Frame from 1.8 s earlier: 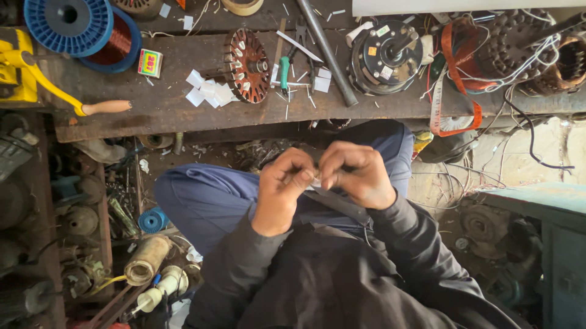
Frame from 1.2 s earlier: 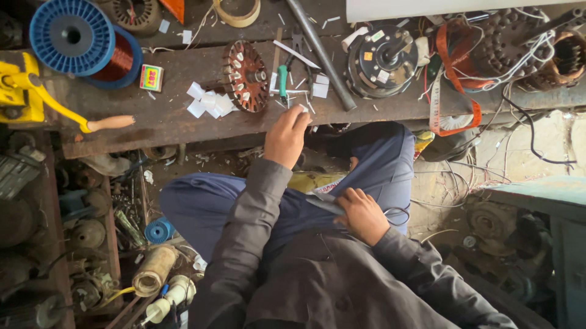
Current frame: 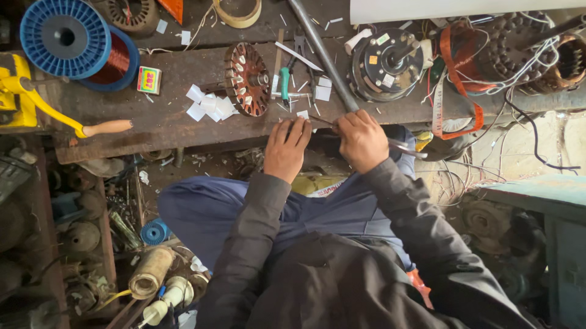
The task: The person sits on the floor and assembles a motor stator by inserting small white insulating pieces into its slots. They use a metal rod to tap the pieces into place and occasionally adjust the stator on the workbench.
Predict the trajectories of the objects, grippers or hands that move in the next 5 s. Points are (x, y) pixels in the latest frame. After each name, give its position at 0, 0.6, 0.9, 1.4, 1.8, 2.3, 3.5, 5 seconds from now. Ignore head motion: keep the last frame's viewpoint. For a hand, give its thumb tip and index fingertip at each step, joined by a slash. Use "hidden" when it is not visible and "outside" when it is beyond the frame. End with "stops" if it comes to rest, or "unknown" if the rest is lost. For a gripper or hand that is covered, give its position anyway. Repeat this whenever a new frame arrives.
large metal scissors: (366, 137) (373, 137) (373, 136) (367, 130) (372, 132) (365, 165) (406, 195) (370, 129)
left hand: (301, 140)/(308, 121) (299, 143)/(309, 124) (300, 143)/(310, 123) (310, 130)/(308, 118) (302, 129)/(313, 110) (312, 131)/(313, 111) (307, 115)/(300, 117) (305, 138)/(310, 119)
right hand: (341, 129)/(338, 128) (346, 141)/(343, 132) (345, 133)/(342, 125) (344, 132)/(342, 126) (344, 140)/(340, 129) (342, 168)/(341, 161) (365, 176)/(368, 174) (336, 128)/(337, 123)

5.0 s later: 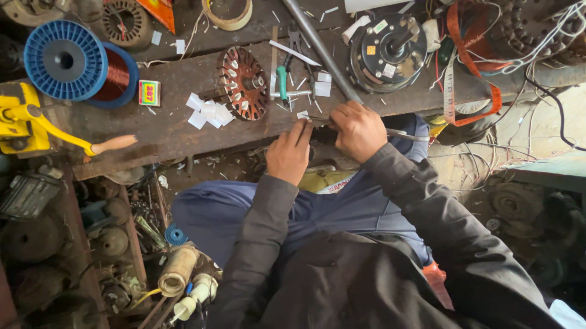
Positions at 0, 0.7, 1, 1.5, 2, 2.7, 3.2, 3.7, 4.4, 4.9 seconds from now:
large metal scissors: (368, 130) (373, 121) (371, 122) (372, 128) (373, 135) (378, 221) (371, 224) stops
small white insulating paper piece: (303, 115) (306, 121) (306, 124) (309, 119) (303, 119) (312, 174) (323, 191) (317, 182) (310, 183) (310, 174)
left hand: (307, 141)/(309, 122) (303, 147)/(309, 124) (311, 142)/(309, 127) (308, 128)/(306, 114) (309, 132)/(311, 115) (307, 178)/(306, 174) (316, 198)/(310, 186) (309, 182)/(308, 172) (305, 181)/(305, 175) (264, 130)/(229, 123)
right hand: (336, 129)/(337, 124) (342, 134)/(338, 122) (340, 125)/(337, 115) (343, 135)/(340, 128) (343, 144)/(341, 134) (360, 230)/(358, 207) (326, 199)/(322, 189) (318, 196)/(322, 175) (320, 192)/(312, 183) (316, 177)/(313, 172)

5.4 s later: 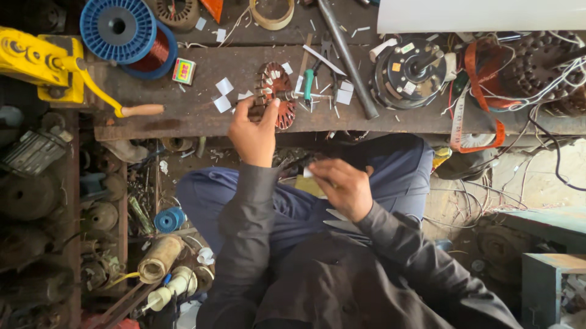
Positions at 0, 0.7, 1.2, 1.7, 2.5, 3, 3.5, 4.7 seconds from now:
small white insulating paper piece: (308, 172) (271, 103) (272, 101) (269, 100) (270, 90) (272, 104) stops
small white insulating paper piece: hidden hidden hidden hidden hidden hidden (242, 116) (302, 174)
left hand: (274, 102)/(259, 98) (260, 100)/(260, 96) (261, 101)/(261, 97) (254, 106)/(261, 101) (255, 96)/(264, 94) (241, 106)/(238, 100) (258, 138)/(248, 124) (298, 170)/(299, 167)
right hand: (314, 177)/(314, 168) (281, 110)/(276, 100) (280, 110)/(275, 91) (282, 112)/(278, 100) (273, 90)/(276, 90) (313, 123)/(313, 113) (345, 185)/(344, 179) (311, 177)/(308, 167)

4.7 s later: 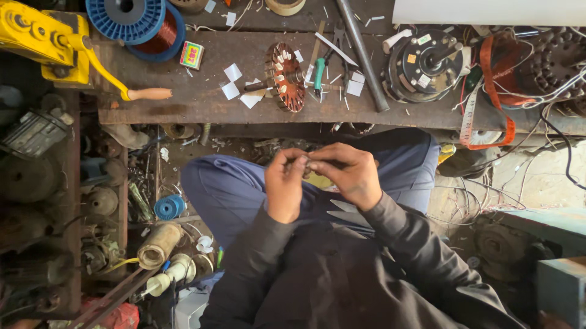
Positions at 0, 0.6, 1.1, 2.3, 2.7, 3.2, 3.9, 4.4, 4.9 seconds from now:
small white insulating paper piece: (308, 163) (312, 158) (312, 164) (333, 167) (325, 176) (317, 172) (324, 173) (329, 173) (336, 177)
left hand: (305, 159)/(305, 155) (306, 160)/(307, 153) (308, 164)/(307, 161) (322, 178)/(320, 167) (322, 175)/(324, 169) (313, 173)/(314, 169) (324, 177)/(323, 172) (328, 179)/(329, 178) (337, 171)/(337, 170)
right hand: (317, 165)/(315, 155) (321, 158)/(319, 153) (322, 161)/(320, 157) (345, 171)/(344, 165) (334, 181)/(331, 176) (326, 176)/(325, 172) (338, 177)/(339, 174) (340, 177)/(342, 170) (346, 178)/(347, 173)

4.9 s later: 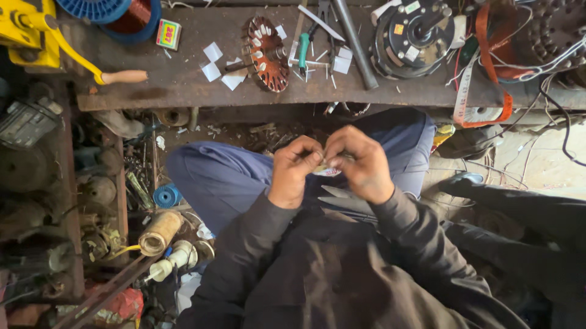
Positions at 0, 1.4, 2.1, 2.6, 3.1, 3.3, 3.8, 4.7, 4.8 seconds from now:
large metal scissors: (361, 204) (379, 112) (377, 104) (379, 103) (381, 108) (381, 129) (387, 152) (381, 116) (380, 115)
small white insulating paper piece: (323, 161) (324, 88) (322, 88) (323, 89) (322, 86) (322, 84) (322, 80) (320, 87) (320, 87)
left hand: (322, 154)/(321, 154) (320, 113)/(325, 95) (326, 111)/(325, 98) (323, 98)/(323, 79) (321, 102)/(325, 79) (324, 103)/(324, 84) (326, 86)/(321, 77) (326, 114)/(322, 95) (325, 112)/(320, 93)
right hand: (331, 161)/(331, 155) (347, 103)/(348, 98) (345, 100)/(344, 91) (346, 102)/(344, 93) (341, 116)/(341, 104) (352, 120)/(353, 113) (366, 138)/(365, 132) (343, 107)/(347, 101) (343, 107)/(347, 101)

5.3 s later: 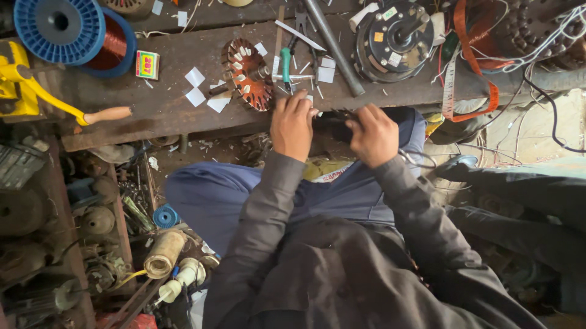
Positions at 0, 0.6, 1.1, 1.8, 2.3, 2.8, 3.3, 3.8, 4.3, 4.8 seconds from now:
large metal scissors: (377, 139) (389, 155) (373, 150) (359, 142) (374, 124) (376, 110) (376, 100) (371, 117) (371, 108) (372, 106)
small white insulating paper piece: (309, 99) (301, 93) hidden hidden (312, 90) stops
left hand: (316, 110)/(309, 102) (311, 108)/(307, 103) (318, 117)/(319, 104) (314, 121)/(311, 108) (312, 112)/(315, 97) (310, 115)/(313, 99) (314, 120)/(314, 100) (315, 116)/(311, 98) (315, 116)/(312, 99) (322, 114)/(310, 95)
right hand: (349, 123)/(357, 119) (355, 137)/(357, 132) (340, 151)/(344, 134) (328, 142)/(335, 125) (341, 112)/(344, 108) (335, 120)/(333, 105) (333, 103)/(330, 90) (332, 115)/(330, 101) (329, 111)/(328, 98) (324, 93)/(325, 88)

